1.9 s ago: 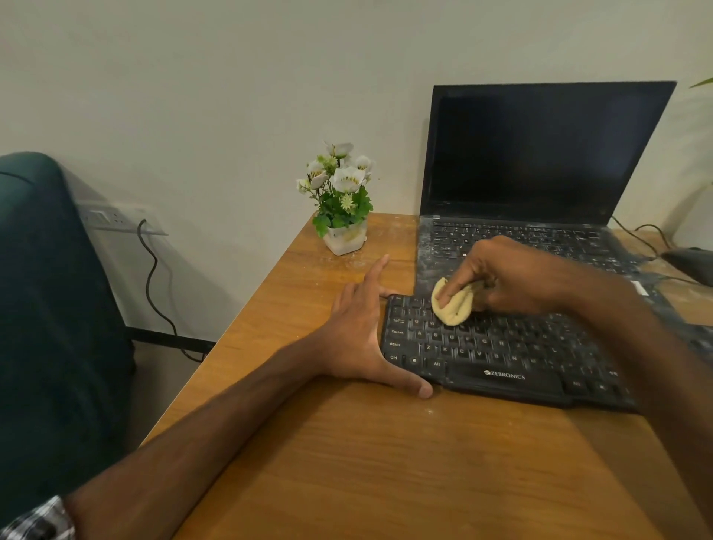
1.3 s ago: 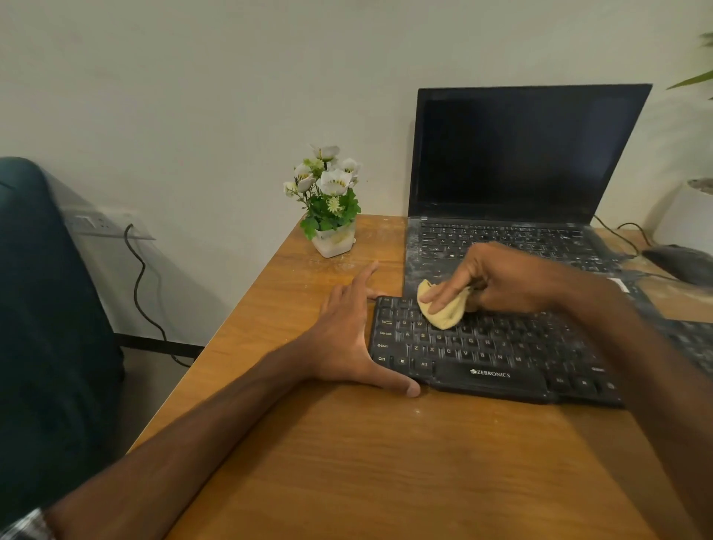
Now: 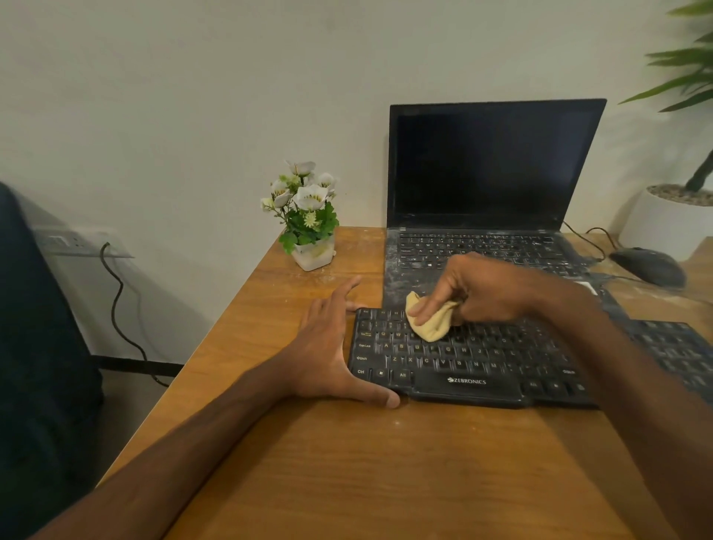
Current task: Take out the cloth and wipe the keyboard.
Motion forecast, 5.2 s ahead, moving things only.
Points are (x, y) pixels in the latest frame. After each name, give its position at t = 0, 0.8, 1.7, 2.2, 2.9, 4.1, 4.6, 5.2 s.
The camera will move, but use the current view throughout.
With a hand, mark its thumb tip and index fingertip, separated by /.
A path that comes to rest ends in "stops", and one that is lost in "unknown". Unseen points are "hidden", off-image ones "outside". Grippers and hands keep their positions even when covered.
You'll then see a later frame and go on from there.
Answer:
yellow cloth: (430, 317) (457, 318) (461, 325) (458, 326) (476, 321) (522, 319) (525, 318) (543, 318)
left hand: (396, 399)/(366, 274) (393, 400)/(375, 297) (475, 410)/(436, 302) (478, 410)/(439, 304) (476, 410)/(436, 302) (473, 408)/(436, 303) (472, 410)/(435, 305) (527, 421)/(471, 302)
right hand: (445, 322)/(419, 320) (474, 322)/(443, 318) (479, 322)/(443, 318) (480, 327)/(439, 318) (506, 324)/(462, 315) (549, 326)/(511, 321) (548, 325)/(514, 320) (550, 327)/(525, 304)

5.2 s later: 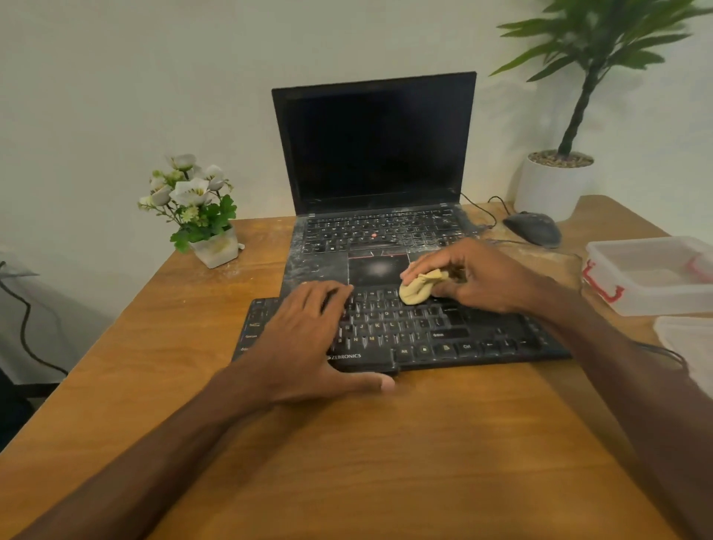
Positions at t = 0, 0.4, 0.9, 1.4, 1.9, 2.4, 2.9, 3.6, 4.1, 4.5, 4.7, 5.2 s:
yellow cloth: (421, 287) (427, 291) (437, 291) (461, 281) (466, 286) (499, 283) (495, 283) (521, 267) (519, 272) (559, 260) (513, 271) (551, 266)
left hand: (390, 385)/(355, 280) (455, 363)/(409, 276) stops
right hand: (428, 295)/(403, 276) (446, 293)/(407, 283) (470, 290)/(419, 283) (481, 281)/(441, 273) (499, 286)/(451, 285) (524, 285)/(485, 284) (522, 287)/(485, 285) (510, 242)/(509, 248) (505, 279)/(497, 249) (543, 269)/(541, 243) (500, 281)/(491, 253) (547, 284)/(530, 260)

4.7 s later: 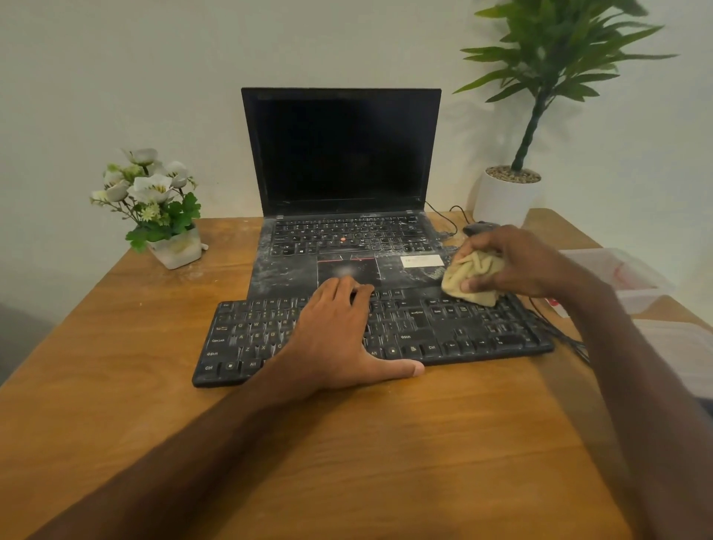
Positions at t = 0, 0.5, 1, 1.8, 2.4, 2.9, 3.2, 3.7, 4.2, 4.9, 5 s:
yellow cloth: (474, 277) (507, 274) (511, 269) (505, 274) (503, 286) (495, 295) (497, 291) (506, 289) (489, 295) (452, 295) (456, 296)
right hand: (462, 287)/(454, 261) (503, 290)/(489, 267) (507, 283)/(493, 261) (499, 286)/(492, 258) (509, 300)/(501, 295) (504, 306)/(501, 307) (495, 297)/(499, 298) (519, 299)/(505, 274) (498, 302)/(495, 297) (451, 306)/(456, 298) (455, 299)/(458, 295)

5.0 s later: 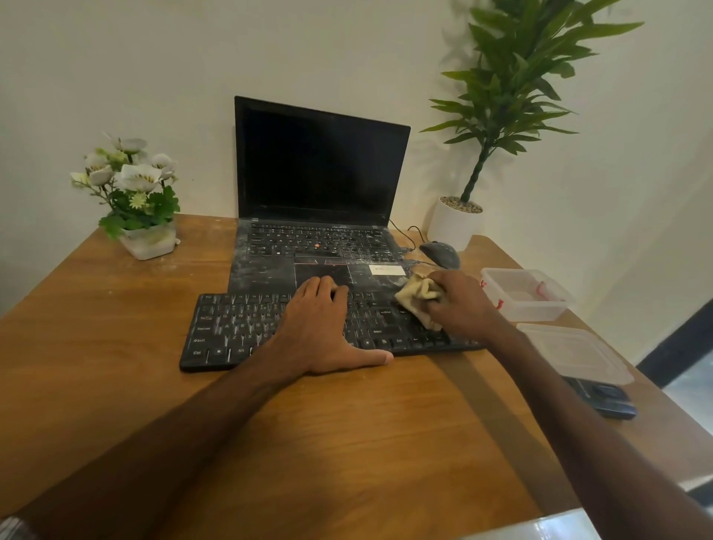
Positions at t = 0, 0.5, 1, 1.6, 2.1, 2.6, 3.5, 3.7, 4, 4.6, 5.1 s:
yellow cloth: (419, 298) (387, 298) (387, 297) (371, 304) (372, 301) (386, 297) (354, 304) (334, 305) (359, 296) (341, 291) (289, 309)
left hand: (391, 358)/(346, 286) (391, 357)/(345, 287) (391, 357)/(346, 289) (392, 356)/(347, 298) (393, 356)/(346, 296) (391, 360)/(346, 285) (282, 370)/(267, 284) (283, 369)/(267, 284) (280, 369)/(266, 285) (263, 371)/(261, 283) (215, 374)/(228, 287)
right hand: (418, 301)/(420, 298) (391, 309)/(388, 302) (391, 307)/(382, 295) (374, 313)/(361, 300) (384, 313)/(365, 297) (386, 304)/(378, 291) (370, 316)/(351, 299) (342, 315)/(326, 300) (358, 302)/(350, 288) (338, 300)/(333, 280) (300, 319)/(277, 304)

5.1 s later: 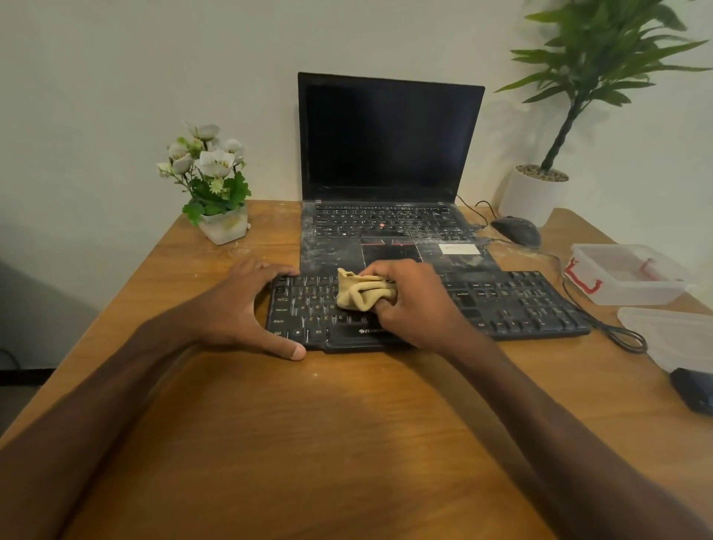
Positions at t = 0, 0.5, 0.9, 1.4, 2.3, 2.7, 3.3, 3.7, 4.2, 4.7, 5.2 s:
yellow cloth: (363, 291) (397, 282) (319, 288) (348, 286) (271, 286) (279, 294) (277, 296) (277, 314) (272, 323) (300, 315) (334, 331)
left hand: (297, 354)/(300, 269) (296, 353)/(300, 269) (297, 350)/(299, 269) (282, 357)/(294, 266) (285, 352)/(296, 280) (280, 355)/(289, 271) (281, 351)/(297, 277) (282, 351)/(295, 276) (279, 357)/(290, 274) stops
right hand: (375, 300)/(351, 285) (399, 289)/(387, 273) (325, 298)/(311, 281) (356, 298)/(338, 281) (279, 295)/(262, 283) (292, 303)/(268, 286) (299, 308)/(261, 277) (299, 318)/(267, 313) (291, 329)/(249, 320) (309, 311)/(278, 308) (355, 326)/(320, 323)

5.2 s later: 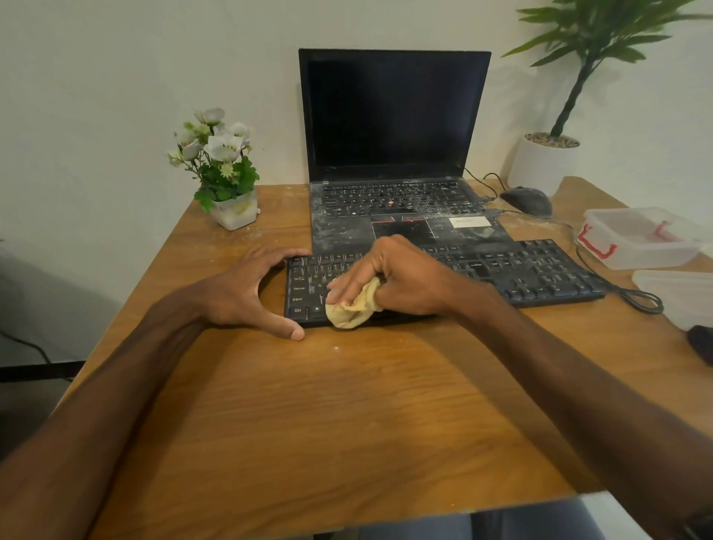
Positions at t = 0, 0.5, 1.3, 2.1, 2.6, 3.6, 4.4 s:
yellow cloth: (353, 305) (366, 300) (412, 297) (420, 297) (422, 286) (418, 287) (473, 277)
left hand: (298, 336)/(311, 253) (299, 336)/(312, 252) (301, 334)/(312, 254) (393, 326)/(391, 243) stops
right hand: (373, 300)/(339, 298) (380, 296)/(356, 292) (430, 294)/(404, 290) (438, 296)/(409, 289) (442, 295)/(412, 279) (425, 288)/(400, 276) (481, 277)/(459, 269)

